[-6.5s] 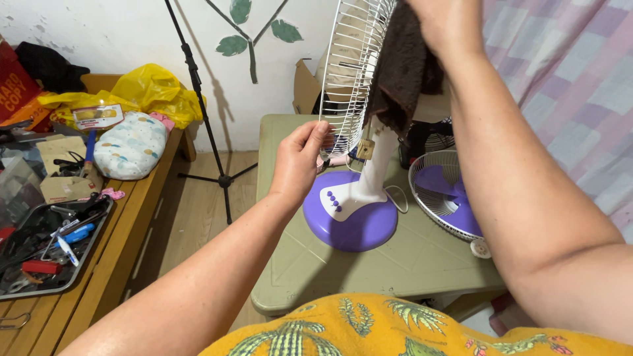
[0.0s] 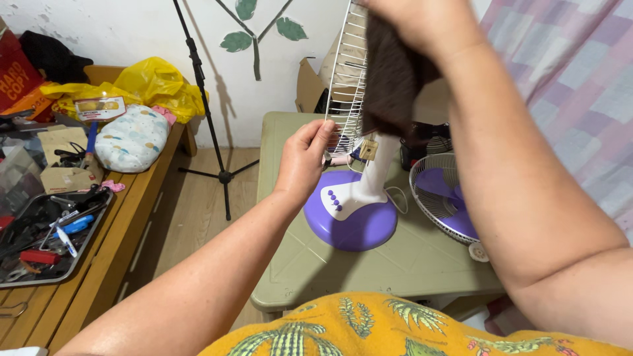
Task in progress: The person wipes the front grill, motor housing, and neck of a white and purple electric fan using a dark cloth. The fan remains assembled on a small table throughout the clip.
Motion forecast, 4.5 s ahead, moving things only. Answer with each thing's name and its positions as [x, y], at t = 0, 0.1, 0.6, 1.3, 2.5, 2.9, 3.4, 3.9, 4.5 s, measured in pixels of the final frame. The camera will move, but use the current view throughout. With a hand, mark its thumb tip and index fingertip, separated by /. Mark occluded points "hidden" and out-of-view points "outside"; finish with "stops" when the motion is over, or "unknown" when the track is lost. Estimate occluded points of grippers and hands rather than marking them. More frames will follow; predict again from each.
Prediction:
dark brown cloth: [392, 79] [387, 84] [384, 83] [382, 103] [409, 121] [372, 125] [347, 149] [364, 154] [353, 161]
white and purple electric fan: [370, 140] [370, 140] [371, 150] [368, 142] [371, 137] [373, 137] [383, 130] [391, 130] [394, 125]
right hand: [366, 3]/[387, 6] [366, 5]/[384, 1] [365, 9]/outside [373, 36]/[368, 18] [385, 59]/[383, 40] [361, 66]/[363, 50] [340, 90]/[340, 76] [361, 85]/[368, 78] [347, 100]/[354, 92]

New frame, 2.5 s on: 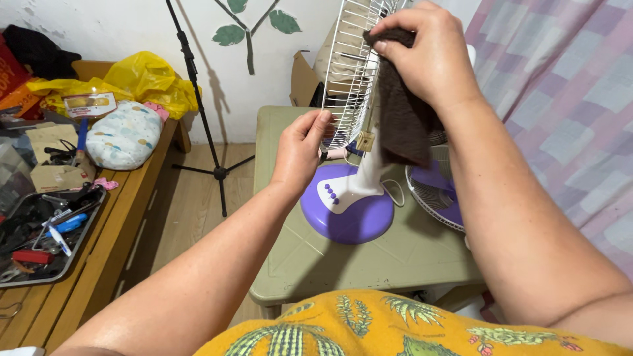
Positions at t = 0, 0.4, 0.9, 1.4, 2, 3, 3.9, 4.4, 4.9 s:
dark brown cloth: [404, 111] [367, 116] [342, 140] [359, 146] [348, 153] [347, 172] [327, 189] [356, 169] [352, 148]
white and purple electric fan: [366, 129] [368, 128] [378, 121] [386, 120] [388, 115] [388, 108] [387, 113] [381, 102] [373, 113]
left hand: [327, 114]/[333, 118] [328, 114]/[334, 119] [325, 114]/[333, 115] [329, 113]/[336, 118] [323, 108]/[338, 116] [322, 109]/[333, 123] [324, 109]/[334, 121] [323, 113]/[330, 129] [325, 112]/[317, 118]
right hand: [379, 48]/[376, 28] [355, 55]/[356, 39] [333, 81]/[334, 65] [355, 75]/[362, 67] [341, 90]/[348, 82] [348, 125]/[358, 122] [345, 141]/[350, 139] [365, 111]/[371, 111] [350, 91]/[357, 83]

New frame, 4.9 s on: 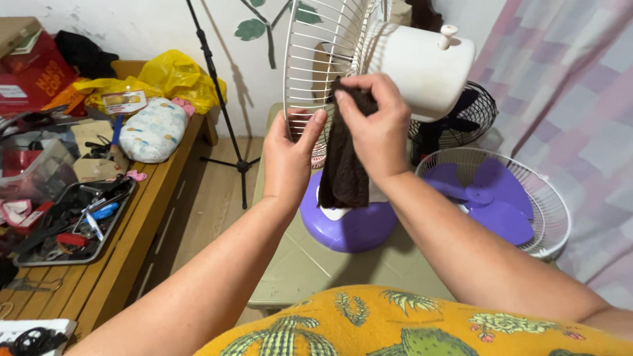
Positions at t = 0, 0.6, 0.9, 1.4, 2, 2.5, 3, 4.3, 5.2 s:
dark brown cloth: [345, 153] [349, 135] [400, 101] [386, 118] [381, 179] [431, 133] [417, 170] [434, 136] [404, 128]
white and purple electric fan: [370, 117] [359, 124] [353, 123] [351, 119] [356, 117] [366, 124] [366, 113] [359, 129] [347, 134]
left hand: [317, 116]/[312, 122] [307, 126]/[294, 128] [319, 154]/[288, 144] [318, 151]/[302, 145] [321, 153]/[309, 154] [356, 163]/[355, 175] [372, 107]/[375, 117] [339, 68]/[360, 96] [306, 62]/[329, 93]
right hand: [342, 94]/[350, 87] [344, 64]/[351, 52] [402, 6]/outside [362, 41]/[358, 26] [362, 126]/[356, 125] [450, 73]/[454, 57] [419, 123]/[412, 111] [458, 59]/[446, 42] [388, 65]/[385, 50]

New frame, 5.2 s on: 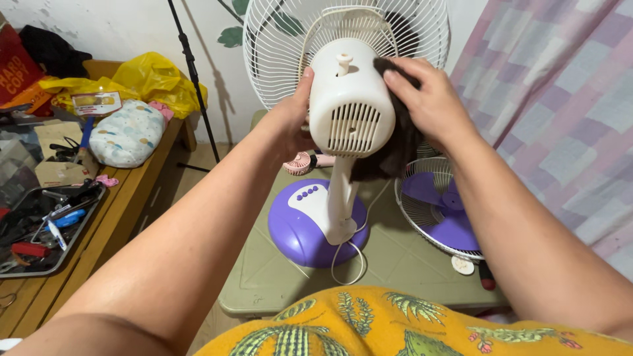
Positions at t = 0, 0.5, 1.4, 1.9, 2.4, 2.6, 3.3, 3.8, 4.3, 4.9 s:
dark brown cloth: [398, 133] [404, 119] [407, 113] [411, 121] [387, 162] [383, 190] [392, 168] [395, 191] [405, 194] [408, 173]
white and purple electric fan: [342, 138] [345, 135] [344, 132] [347, 130] [350, 134] [354, 134] [361, 133] stops
left hand: [307, 69]/[325, 100] [347, 68]/[341, 66] [348, 66]/[342, 63] [345, 65]/[346, 55] [351, 68]/[350, 62] [359, 67]/[357, 61] [369, 67]/[365, 58] [371, 67]/[369, 60] stops
right hand: [385, 74]/[381, 61] [366, 47]/[370, 36] [368, 52]/[362, 40] [382, 69]/[376, 50] [385, 124]/[386, 100] [378, 157]/[371, 135] [387, 133]/[381, 109] [393, 150]/[377, 130] [408, 154]/[395, 133] [412, 129]/[410, 110]

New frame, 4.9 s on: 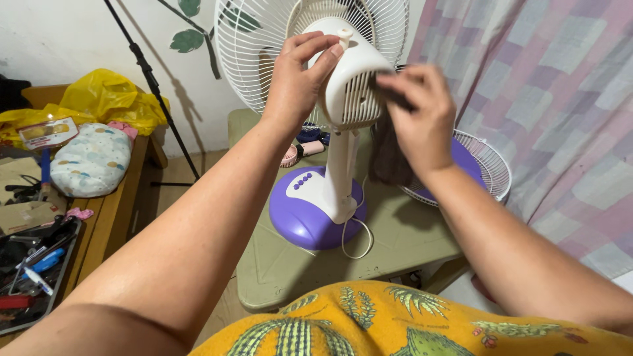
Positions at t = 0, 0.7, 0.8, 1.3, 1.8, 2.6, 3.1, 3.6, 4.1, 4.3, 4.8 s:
dark brown cloth: [390, 143] [386, 127] [386, 129] [394, 105] [386, 99] [383, 83] [384, 84] [387, 68] [382, 102] [382, 61] [384, 72]
white and purple electric fan: [338, 117] [337, 114] [337, 113] [331, 111] [323, 114] stops
left hand: [338, 51]/[336, 41] [340, 50]/[335, 34] [345, 46]/[334, 24] [336, 29]/[334, 4] [313, 41]/[309, 13] [309, 42]/[312, 22] [313, 44]/[314, 33] [320, 51]/[315, 34] [318, 53]/[300, 31] [318, 54]/[302, 31] [264, 38]/[258, 25]
right hand: [386, 102]/[382, 83] [382, 70]/[385, 51] [386, 70]/[388, 50] [373, 42]/[368, 22] [352, 45]/[343, 28] [329, 44]/[320, 25] [335, 41]/[324, 24] [359, 6]/outside [356, 28]/[355, 11] [362, 8]/outside outside

